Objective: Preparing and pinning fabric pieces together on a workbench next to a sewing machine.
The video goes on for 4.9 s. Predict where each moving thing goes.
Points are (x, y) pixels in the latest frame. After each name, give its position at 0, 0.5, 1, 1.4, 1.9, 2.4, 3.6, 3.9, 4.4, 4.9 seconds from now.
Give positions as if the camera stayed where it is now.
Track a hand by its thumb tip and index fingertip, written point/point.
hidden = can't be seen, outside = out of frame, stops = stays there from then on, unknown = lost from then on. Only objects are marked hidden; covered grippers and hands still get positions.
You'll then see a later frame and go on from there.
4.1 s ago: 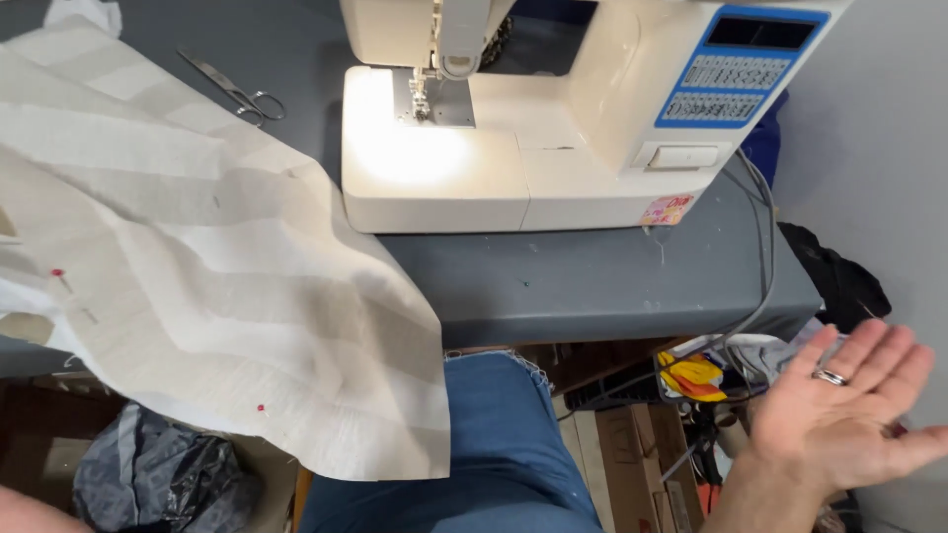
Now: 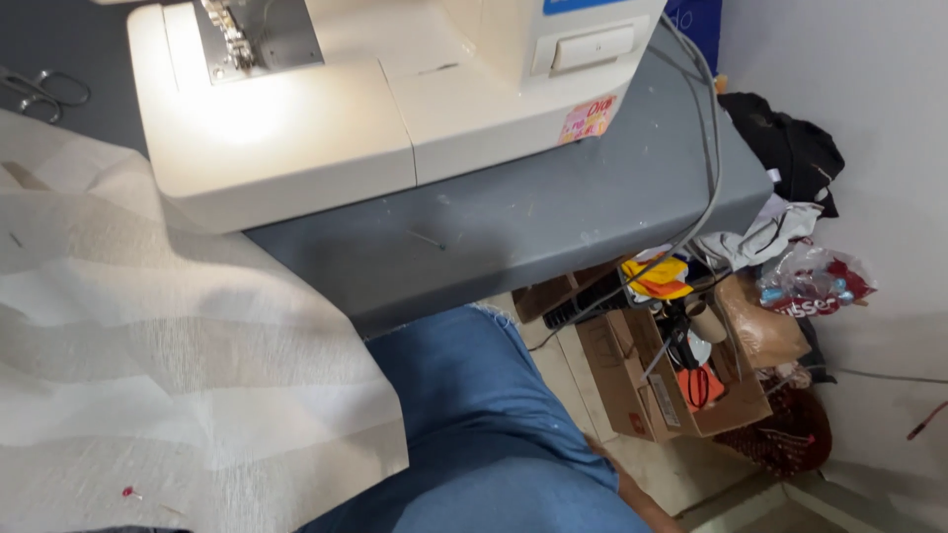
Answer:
beige striped fabric with white lining: (141, 341) (141, 341) (141, 341) (141, 341) (141, 341) outside outside (21, 339) (64, 302) outside
right hand: (565, 466)/(569, 428) (586, 463)/(556, 444) (435, 263)/(444, 254) (371, 233)/(360, 223) outside outside (146, 512)/outside (304, 406)/(257, 364) (469, 259)/(459, 214) unknown

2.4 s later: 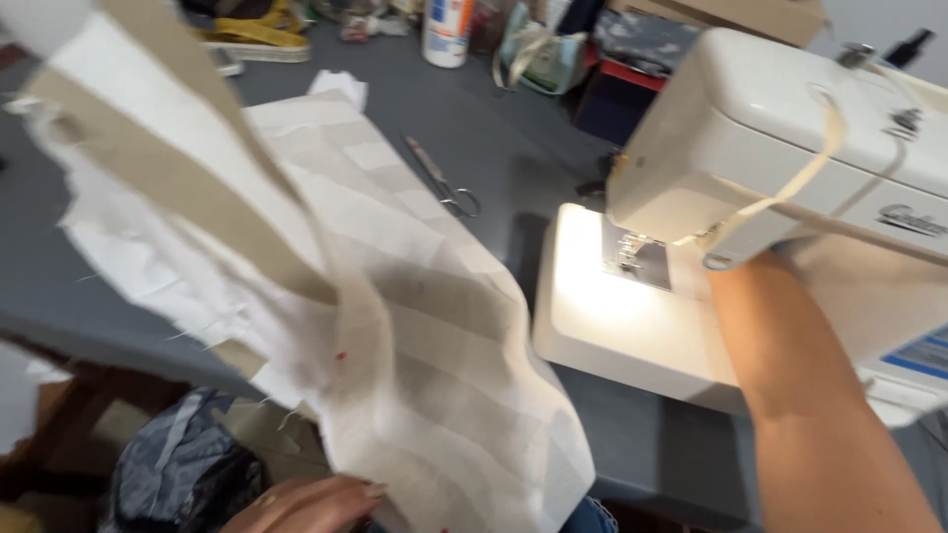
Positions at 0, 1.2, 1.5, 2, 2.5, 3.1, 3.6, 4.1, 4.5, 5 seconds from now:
beige striped fabric with white lining: (341, 303) (334, 370) (378, 380) (424, 380) (373, 451) (322, 434) (330, 464) (339, 510) (334, 501) (345, 516)
left hand: outside/(381, 496) (207, 253)/(208, 271) (209, 241)/(210, 224) (278, 259)/(198, 213) (374, 373)/(387, 385) (178, 457)/(186, 407) outside unknown
right hand: (725, 157)/(725, 153) outside/(454, 500) outside/(592, 495) (729, 496)/(733, 454) (410, 499)/(533, 303) (421, 428)/(406, 301) (544, 411)/(530, 316) outside/(607, 468) (639, 505)/(648, 438) (436, 511)/(415, 522)

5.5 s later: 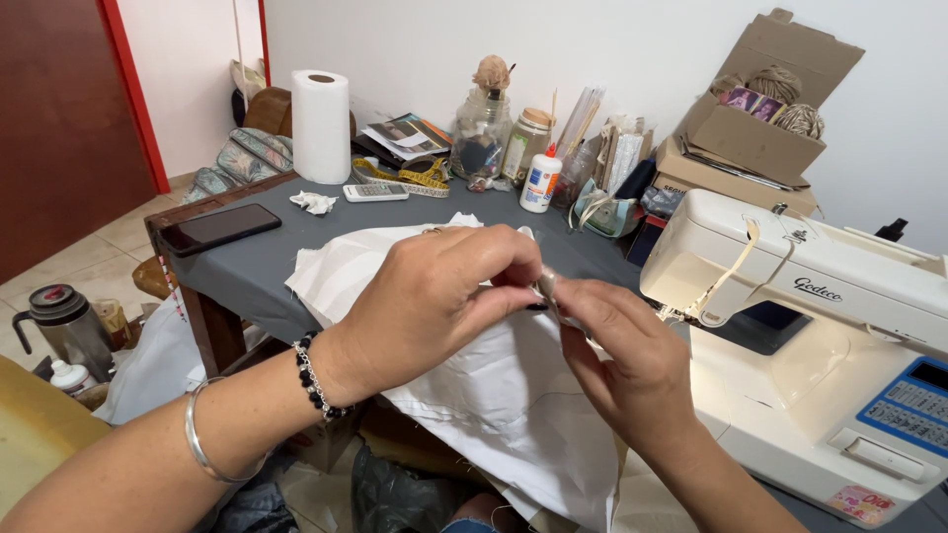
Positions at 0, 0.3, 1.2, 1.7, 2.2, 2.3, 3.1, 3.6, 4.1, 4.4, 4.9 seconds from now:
beige striped fabric with white lining: (496, 378) (493, 376) (493, 388) (508, 403) (517, 412) (518, 412) (485, 386) (473, 388) (472, 390) (472, 384) (484, 396)
left hand: (540, 295)/(527, 275) (544, 303)/(545, 272) (543, 328)/(545, 306) (544, 338)/(547, 330) (545, 352)/(556, 349) (544, 358)/(552, 355) (475, 330)/(497, 301) (462, 329)/(490, 325) (456, 328)/(480, 327) (471, 325)/(487, 311) (516, 341)/(529, 331)
right hand: (567, 320)/(559, 288) (568, 322)/(556, 305) (571, 333)/(579, 316) (576, 340)/(577, 321) (578, 366)/(573, 341) (581, 377)/(574, 348) (519, 299)/(527, 287) (512, 314)/(483, 276) (522, 301)/(519, 304) (544, 299)/(540, 290) (577, 313)/(573, 311)

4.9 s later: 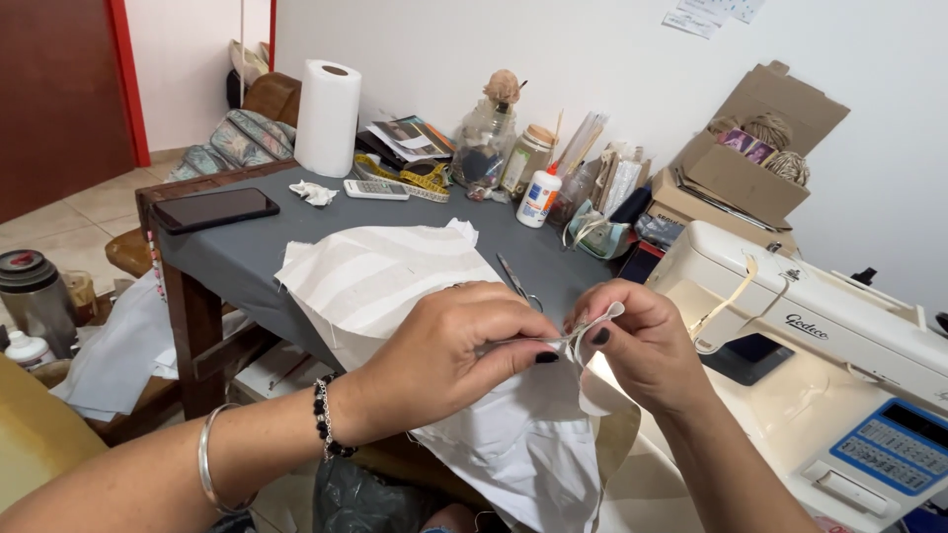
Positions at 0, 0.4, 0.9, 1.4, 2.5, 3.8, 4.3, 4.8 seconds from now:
beige striped fabric with white lining: (504, 400) (504, 401) (506, 413) (495, 402) (494, 397) (478, 380) (477, 371) (496, 400)
left hand: (546, 348)/(557, 339) (543, 347)/(547, 340) (547, 357)/(520, 307) (533, 340)/(540, 331) (526, 333)/(539, 320) (526, 311)/(548, 315) (516, 287)/(535, 284) (534, 352)/(529, 292)
right hand: (595, 327)/(589, 325) (586, 316)/(575, 323) (569, 306)/(567, 308) (562, 302)/(551, 303) (547, 342)/(568, 313) (548, 400)/(567, 398) (562, 369)/(554, 357) (559, 327)/(556, 329)

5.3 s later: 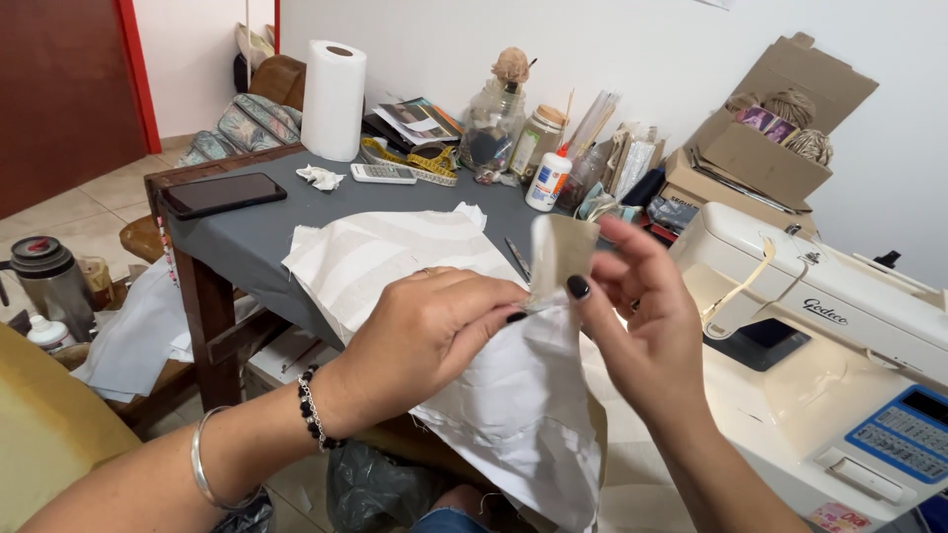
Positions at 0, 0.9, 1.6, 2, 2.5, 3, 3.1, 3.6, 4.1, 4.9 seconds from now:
beige striped fabric with white lining: (496, 370) (488, 374) (485, 375) (490, 386) (506, 402) (502, 403) (510, 403) (477, 317) (474, 338) (458, 380)
left hand: (513, 314)/(525, 296) (514, 337)/(524, 328) (549, 322)/(536, 309) (552, 336)/(547, 290) (522, 347)/(525, 336) (516, 346)/(520, 347) (512, 350)/(522, 346) (515, 358)/(515, 355) (579, 418)/(589, 387) (373, 408)/(388, 397)
right hand: (577, 289)/(608, 229) (580, 320)/(576, 300) (583, 342)/(567, 307) (580, 346)/(578, 324) (565, 352)/(558, 332) (555, 359)/(553, 339) (557, 362)/(554, 343) (538, 373)/(549, 357) (602, 426)/(602, 406) (490, 446)/(508, 396)

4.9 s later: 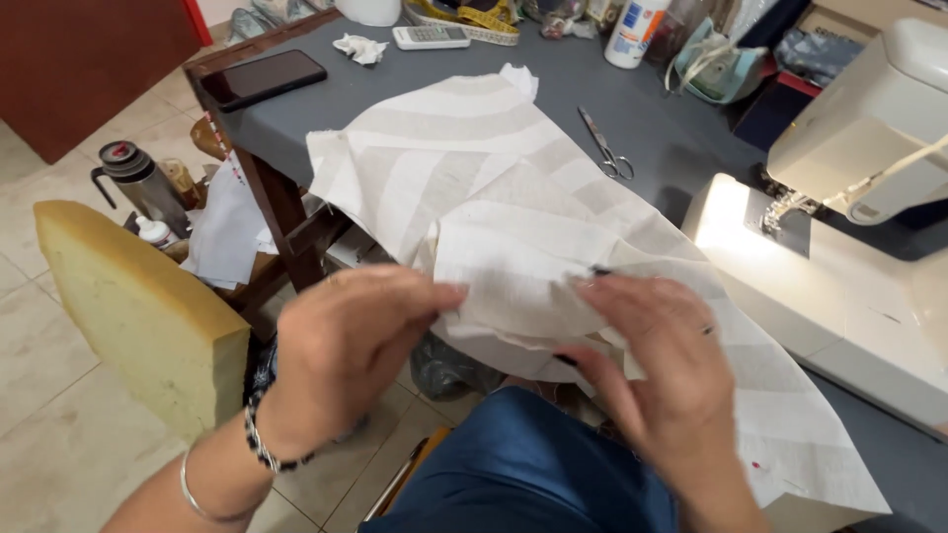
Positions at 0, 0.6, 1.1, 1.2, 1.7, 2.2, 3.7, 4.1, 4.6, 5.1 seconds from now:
beige striped fabric with white lining: (533, 274) (545, 251) (581, 288) (583, 350) (601, 288) (602, 322) (515, 242) (557, 281) (556, 266) (556, 274)
left hand: (437, 306)/(452, 294) (429, 215)/(455, 205) (557, 287)/(587, 270) (636, 324)/(658, 306) (610, 248)/(645, 251) (621, 284)/(652, 280) (574, 344)/(582, 341) (566, 193)/(612, 197) (588, 196)/(620, 186) (591, 184)/(622, 178)
right hand: (570, 345)/(593, 291) (569, 328)/(591, 276) (654, 315)/(659, 303) (676, 317)/(681, 304) (700, 311)/(706, 295) (694, 321)/(696, 305) (636, 285)/(635, 277) (603, 266)/(653, 211) (631, 235)/(628, 226) (634, 239)/(637, 213)

